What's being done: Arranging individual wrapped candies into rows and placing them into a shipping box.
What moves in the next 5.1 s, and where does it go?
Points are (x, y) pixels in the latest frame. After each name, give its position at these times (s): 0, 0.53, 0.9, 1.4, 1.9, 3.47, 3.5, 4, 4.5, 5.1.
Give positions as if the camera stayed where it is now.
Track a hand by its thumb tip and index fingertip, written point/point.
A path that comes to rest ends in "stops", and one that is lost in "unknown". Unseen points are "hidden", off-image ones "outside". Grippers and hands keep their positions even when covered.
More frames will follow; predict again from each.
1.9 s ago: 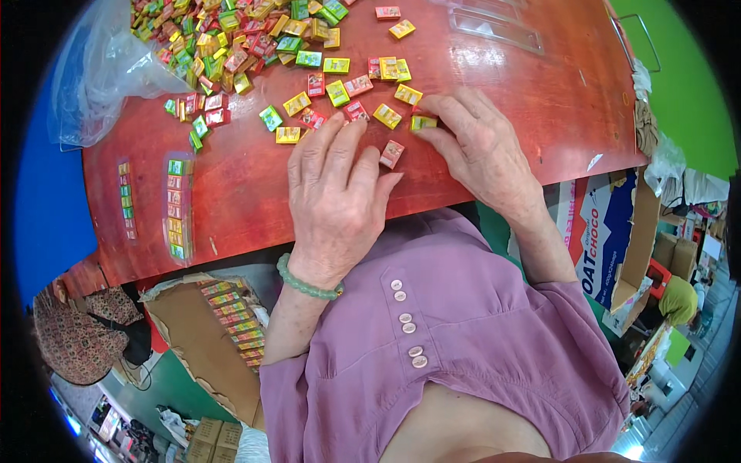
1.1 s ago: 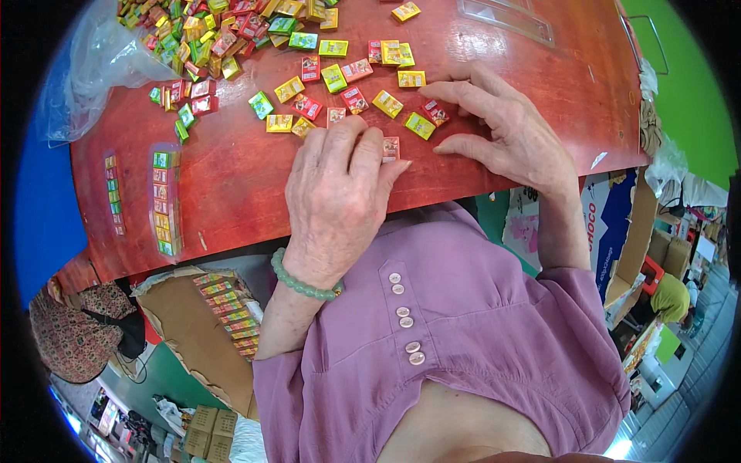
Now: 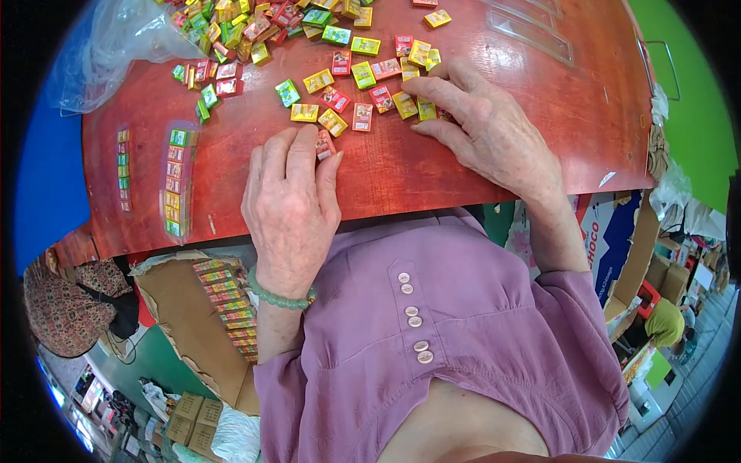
pink wrapped candy: (325, 145) (335, 122) (329, 125) (345, 153) (333, 149) hidden hidden hidden hidden hidden
yellow wrapped candy: (332, 122) (340, 113) (336, 115) (355, 143) (361, 143) (361, 143) (361, 143) (361, 143) (361, 143) hidden
pink wrapped candy: (362, 117) (362, 117) (362, 117) (362, 117) (362, 117) (519, 23) (517, 22) (515, 28) (513, 28) (519, 52)
red wrapped candy: (381, 100) (381, 100) (378, 100) (397, 121) (396, 128) (523, 28) (521, 27) (522, 33) (524, 32) (529, 54)
yellow wrapped candy: (405, 104) (405, 102) (399, 101) (414, 122) (414, 130) (533, 35) (531, 34) (529, 38) (530, 38) (536, 58)
lime-yellow wrapped candy: (426, 108) (423, 101) (415, 102) hidden hidden (544, 39) (543, 38) (540, 43) (543, 43) (547, 61)
red wrapped candy: (445, 113) (441, 107) hidden hidden hidden hidden hidden (550, 48) (553, 46) (556, 62)
clear plastic candy tray: (530, 35) (530, 35) (530, 35) (530, 35) (530, 35) (530, 35) (530, 35) (530, 35) (532, 30) (531, 51)
left hand: (331, 155)/(314, 126) (342, 137)/(328, 108) (337, 140)/(323, 114) (345, 158)/(337, 140) (346, 163)/(334, 124) (507, 32)/(501, 18) (507, 31)/(501, 17) (509, 41)/(504, 18) (492, 52)/(500, 18) (497, 84)/(505, 36)
right hand: (423, 124)/(415, 87) (413, 119)/(412, 90) (396, 119)/(387, 77) (415, 136)/(406, 106) (415, 143)/(402, 109) (533, 44)/(536, 24) (533, 41)/(536, 21) (534, 51)/(539, 29) (543, 77)/(553, 53) (546, 92)/(552, 69)

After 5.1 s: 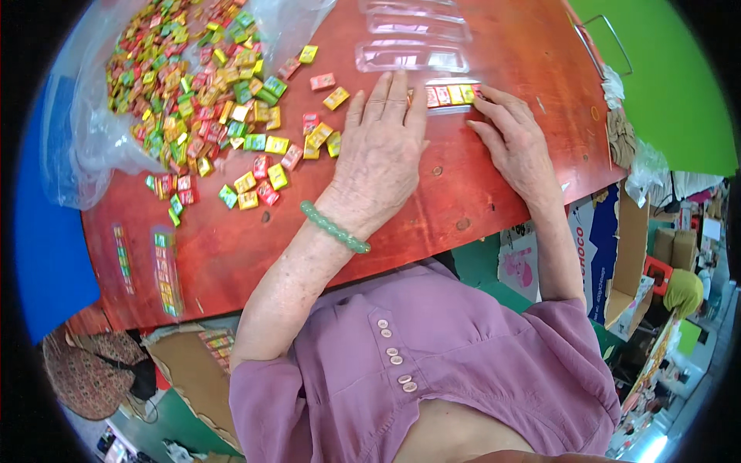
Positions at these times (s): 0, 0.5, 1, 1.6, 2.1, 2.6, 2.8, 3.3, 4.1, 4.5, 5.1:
green wrapped candy: (228, 196) (228, 196) (228, 196) (228, 196) (254, 215) (282, 234) (291, 230) (292, 234) (295, 240) (286, 227) (272, 208)
yellow wrapped candy: (248, 200) (248, 200) (248, 200) (248, 200) (287, 213) (302, 220) (302, 220) (312, 213) (314, 222) (307, 223) (286, 195)
yellow wrapped candy: (244, 182) (244, 182) (244, 182) (244, 182) (278, 197) (285, 202) stops
red wrapped candy: (267, 193) (267, 193) (267, 193) (267, 193) (267, 193) (267, 193) (267, 193) (267, 193) (317, 198) (323, 199) (319, 188)
lime-yellow wrapped candy: hidden (326, 151) (326, 151) (344, 165) (356, 174) (360, 171) (360, 171) (353, 183) (335, 191) (337, 195) (335, 188)
yellow wrapped candy: hidden hidden hidden hidden (369, 158) (386, 175) (381, 171) (371, 182) (360, 192) stops
red wrapped candy: hidden (300, 130) (300, 130) (300, 130) (343, 150) (343, 142) stops
clear plastic candy tray: (438, 96) (369, 207) (191, 265) (162, 274) stops
left hand: (417, 138)/(412, 88) (364, 235)/(359, 199) (204, 288)/(180, 268) (215, 256)/(192, 231) (281, 228)/(271, 193) (295, 241)/(276, 215) (309, 233)/(281, 218) (314, 224)/(304, 208) (330, 236)/(292, 212) (311, 236)/(294, 210) (282, 210)/(277, 181)
right hand: (475, 126)/(476, 100) (425, 202)/(414, 184) (332, 243)/(309, 225) (340, 164)/(314, 141) (368, 167)/(352, 146) (360, 199)/(399, 179) (350, 188)/(383, 159) (353, 193)/(345, 166) (334, 206)/(320, 180) (337, 212)/(322, 185) (334, 200)/(323, 176)

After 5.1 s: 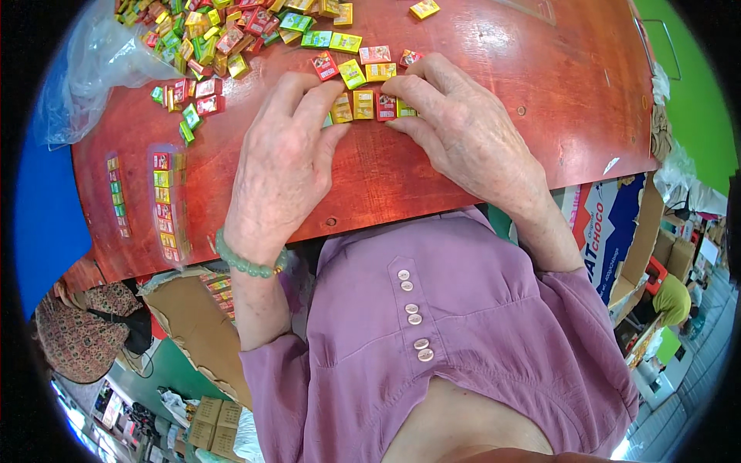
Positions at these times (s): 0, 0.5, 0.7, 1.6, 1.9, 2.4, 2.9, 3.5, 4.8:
green wrapped candy: (328, 119) hidden hidden (341, 151) (348, 141) (384, 110) hidden hidden hidden
yellow wrapped candy: (342, 109) (364, 137) (369, 142) (376, 154) hidden hidden hidden hidden hidden
yellow wrapped candy: (364, 104) (380, 126) (384, 130) (390, 143) (389, 138) hidden hidden hidden hidden
red wrapped candy: (386, 105) (398, 123) (400, 127) (407, 138) (407, 133) (434, 113) outside outside hidden
lime-yellow wrapped candy: (405, 108) (415, 116) (417, 120) (424, 132) (425, 126) (451, 108) outside outside hidden
yellow wrapped candy: (431, 118) (434, 116) (434, 117) (442, 126) (442, 120) (487, 48) (517, 1) (520, 3) hidden
red wrapped candy: (410, 58) (410, 58) (410, 58) (457, 78) (461, 113) hidden hidden hidden hidden
clear plastic candy tray: hidden hidden hidden hidden hidden outside outside outside (510, 95)
left hand: (333, 127)/(334, 90) (372, 147)/(366, 111) (377, 150)/(371, 113) (383, 167)/(375, 121) (384, 162)/(381, 116) (415, 126)/(416, 92) outside (472, 17)/outside (483, 108)/(477, 88)
right hand: (400, 122)/(393, 92) (421, 136)/(404, 96) (432, 136)/(419, 104) (452, 99)/(440, 65) (450, 142)/(433, 90) (467, 121)/(464, 94) (514, 8)/outside (522, 32)/outside (537, 108)/(535, 84)

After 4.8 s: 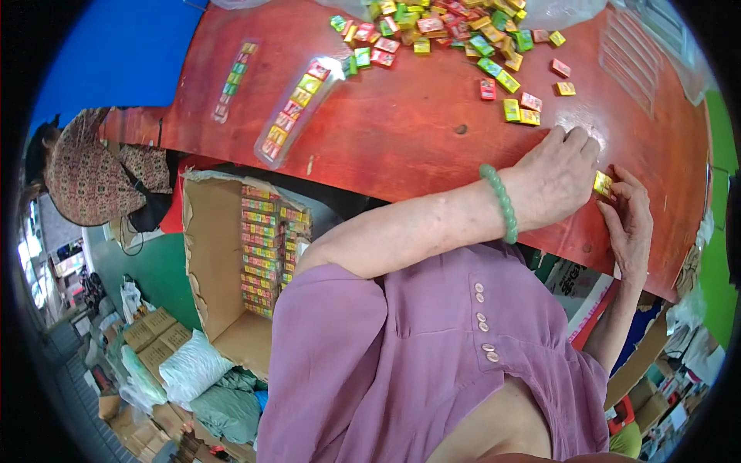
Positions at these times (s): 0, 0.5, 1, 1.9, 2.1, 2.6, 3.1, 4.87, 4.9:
clear plastic candy tray: (593, 179) (356, 107) (278, 127) (292, 117) (289, 122) (313, 141) (313, 149) (326, 273) (325, 274)
stack of filled clear candy trays: (296, 111) (296, 111) (278, 131) (295, 119) (293, 123) (310, 134) (309, 143) (330, 266) (329, 266)
left hand: (569, 180)/(572, 164) (348, 138)/(331, 90) (277, 150)/(253, 122) (277, 151)/(248, 136) (293, 151)/(250, 139) (323, 171)/(276, 152) (331, 170)/(265, 148) (319, 270)/(316, 245) (318, 269)/(314, 245)
right hand: (604, 201)/(611, 182) (419, 107)/(388, 79) (309, 124)/(289, 106) (305, 108)/(301, 71) (311, 110)/(310, 79) (350, 124)/(325, 92) (367, 128)/(326, 100) (335, 179)/(342, 215) (333, 182)/(342, 215)

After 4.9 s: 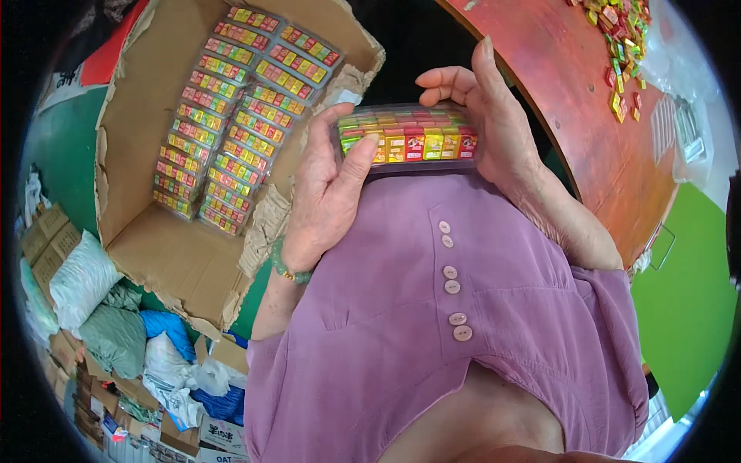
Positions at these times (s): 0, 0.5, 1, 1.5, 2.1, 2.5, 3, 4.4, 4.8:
clear plastic candy tray: (410, 145) (357, 129) (206, 100) (273, 115) (284, 105) hidden hidden hidden hidden
stack of filled clear candy trays: (409, 137) (356, 126) (206, 99) (273, 115) (284, 105) (259, 108) (260, 101) hidden hidden
left hand: (371, 136)/(353, 105) (308, 131)/(292, 95) (185, 107)/(189, 86) (266, 108)/(275, 108) (278, 97)/(281, 97) (266, 102)/(271, 101) (256, 94)/(262, 98) (569, 124)/(587, 110) (561, 133)/(583, 127)
right hand: (484, 42)/(416, 84) (384, 135)/(374, 89) (214, 106)/(225, 68) (317, 65)/(314, 40) (340, 70)/(328, 54) (314, 97)/(315, 79) (576, 56)/(576, 36) (604, 164)/(615, 152) (605, 170)/(611, 162)

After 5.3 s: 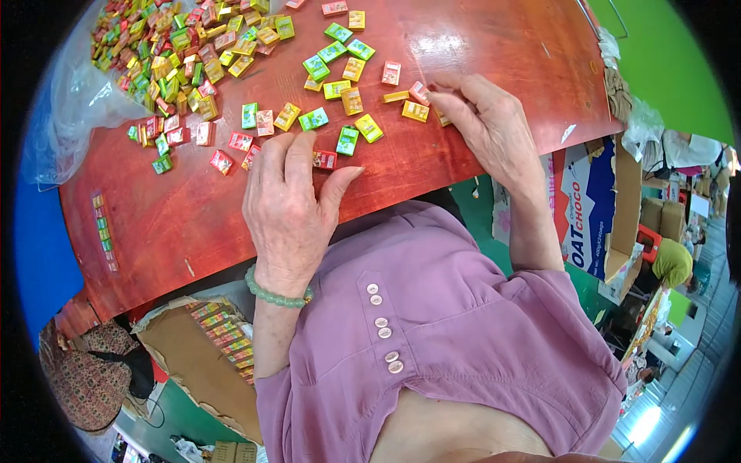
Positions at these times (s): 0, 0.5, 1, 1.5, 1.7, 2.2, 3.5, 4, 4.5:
red wrapped candy: (324, 160) (342, 166) (337, 171) hidden hidden hidden (330, 176) stops
green wrapped candy: (347, 140) (352, 153) (353, 158) (352, 155) (351, 146) (355, 145) (346, 167) stops
lime-yellow wrapped candy: (368, 127) (368, 127) (368, 127) (368, 127) (368, 127) (363, 138) (363, 160) stops
yellow wrapped candy: (416, 111) (416, 111) (416, 111) (403, 124) (397, 121) (377, 134) (380, 153) stops
pink wrapped candy: (420, 94) (417, 98) (423, 105) (422, 116) (416, 115) (397, 129) (396, 147) stops
yellow wrapped candy: (445, 117) (439, 113) (437, 99) (438, 115) (430, 113) hidden (412, 144) stops
yellow wrapped candy: (396, 96) (396, 96) (396, 96) (396, 96) (396, 96) (396, 96) (439, 118) (432, 131) (431, 138)
left hand: (343, 167)/(312, 136) (356, 173)/(338, 141) (345, 187)/(334, 141) (352, 173)/(344, 138) (353, 164)/(342, 130) (363, 159)/(349, 130) (264, 168)/(241, 151) (259, 163)/(245, 143) (321, 141)/(318, 110)
right hand: (434, 109)/(435, 85) (438, 124)/(434, 98) (436, 118)/(417, 90) (416, 137)/(406, 103) (409, 134)/(402, 103) (390, 144)/(380, 113) (450, 106)/(433, 99) (443, 136)/(431, 113) (426, 157)/(413, 125)

